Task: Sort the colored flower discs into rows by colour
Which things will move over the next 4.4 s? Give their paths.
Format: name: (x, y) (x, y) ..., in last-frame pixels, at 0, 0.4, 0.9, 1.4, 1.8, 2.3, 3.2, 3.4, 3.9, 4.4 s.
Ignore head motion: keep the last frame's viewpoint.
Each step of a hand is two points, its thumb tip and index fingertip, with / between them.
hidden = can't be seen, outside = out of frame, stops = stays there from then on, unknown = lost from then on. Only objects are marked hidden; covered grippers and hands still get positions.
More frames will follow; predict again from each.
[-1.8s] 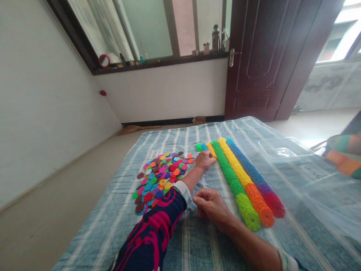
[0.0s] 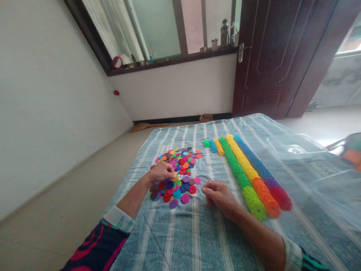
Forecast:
yellow flower disc: (175, 177) (194, 164) (221, 152) (222, 153) (222, 153) (222, 153) (222, 153) (222, 153) hidden hidden
yellow flower disc: (174, 174) (174, 174) (174, 174) (174, 174) (174, 174) (174, 174) (186, 170) (208, 163) (222, 153) (222, 153)
left hand: (175, 177)/(172, 178) (192, 164)/(191, 166) (218, 153)/(219, 154) (219, 156)/(218, 154) (218, 156)/(217, 154) (176, 170)/(176, 171) (185, 169)/(185, 170) (206, 163)/(207, 164) (219, 153)/(221, 153) (220, 156)/(219, 154)

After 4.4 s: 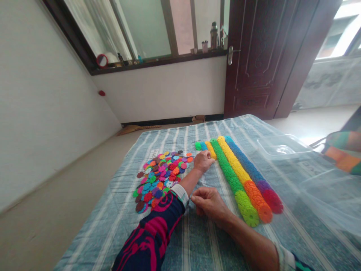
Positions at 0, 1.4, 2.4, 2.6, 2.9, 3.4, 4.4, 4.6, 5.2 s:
yellow flower disc: hidden hidden hidden (153, 193) (159, 187) (210, 163) (215, 158) (215, 158) (214, 162)
left hand: (213, 160)/(211, 158) (166, 191)/(165, 186) (157, 196)/(159, 194) (155, 196)/(157, 196) (163, 188)/(165, 190) (208, 164)/(210, 163) (213, 161)/(211, 159) (212, 160)/(211, 159) (180, 170)/(180, 171)

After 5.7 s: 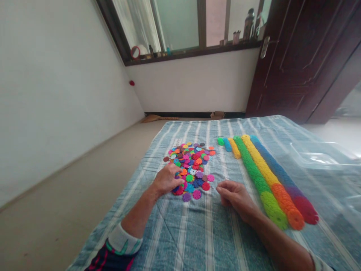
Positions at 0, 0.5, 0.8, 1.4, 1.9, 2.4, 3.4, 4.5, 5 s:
light blue flower disc: hidden hidden hidden hidden hidden hidden (192, 171) (228, 146) (229, 148)
left hand: (183, 181)/(183, 173) (184, 175)/(184, 172) (184, 172)/(183, 171) (183, 174)/(184, 172) (182, 172)/(184, 173) (192, 171)/(189, 171) (192, 173)/(191, 175) (170, 157)/(171, 159) (170, 157)/(170, 158)
right hand: (216, 188)/(217, 194) (216, 189)/(218, 195) (216, 188)/(217, 194) (216, 189)/(217, 195) (216, 189)/(217, 195) (215, 189)/(217, 195) (206, 181)/(206, 185) (231, 147)/(230, 148) (233, 147)/(231, 147)

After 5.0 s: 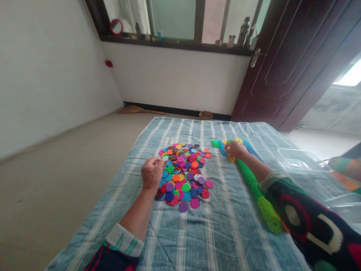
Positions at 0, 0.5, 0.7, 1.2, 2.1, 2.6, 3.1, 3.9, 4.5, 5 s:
light blue flower disc: hidden (172, 188) (172, 188) (165, 179) (225, 151) (224, 153) (225, 154) (225, 154) hidden hidden
light blue flower disc: hidden hidden hidden hidden (171, 178) (171, 178) (171, 178) (171, 179) (225, 154) (225, 154)
right hand: (227, 151)/(225, 150) (205, 162)/(204, 163) (183, 175)/(179, 174) (165, 177)/(168, 175) (226, 150)/(225, 152) (224, 151)/(222, 152) (183, 176)/(182, 176) (175, 178)/(174, 179) (227, 152)/(227, 153) unknown

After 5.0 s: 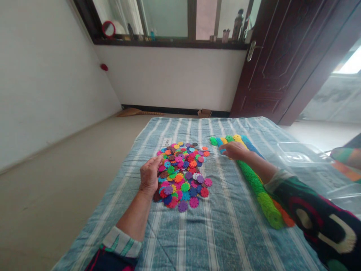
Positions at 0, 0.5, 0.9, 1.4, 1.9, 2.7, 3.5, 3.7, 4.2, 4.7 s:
light blue flower disc: hidden hidden hidden hidden (182, 193) (224, 152) (224, 154) (224, 154) (224, 154) hidden
light blue flower disc: (186, 196) (186, 196) (186, 196) (186, 196) (186, 196) (186, 196) (186, 196) (186, 196) (185, 197) (222, 152)

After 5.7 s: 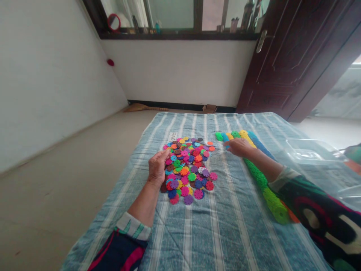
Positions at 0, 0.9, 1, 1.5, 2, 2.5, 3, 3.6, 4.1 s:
light blue flower disc: hidden hidden hidden hidden (179, 177) (193, 158) (229, 147) (227, 147) hidden

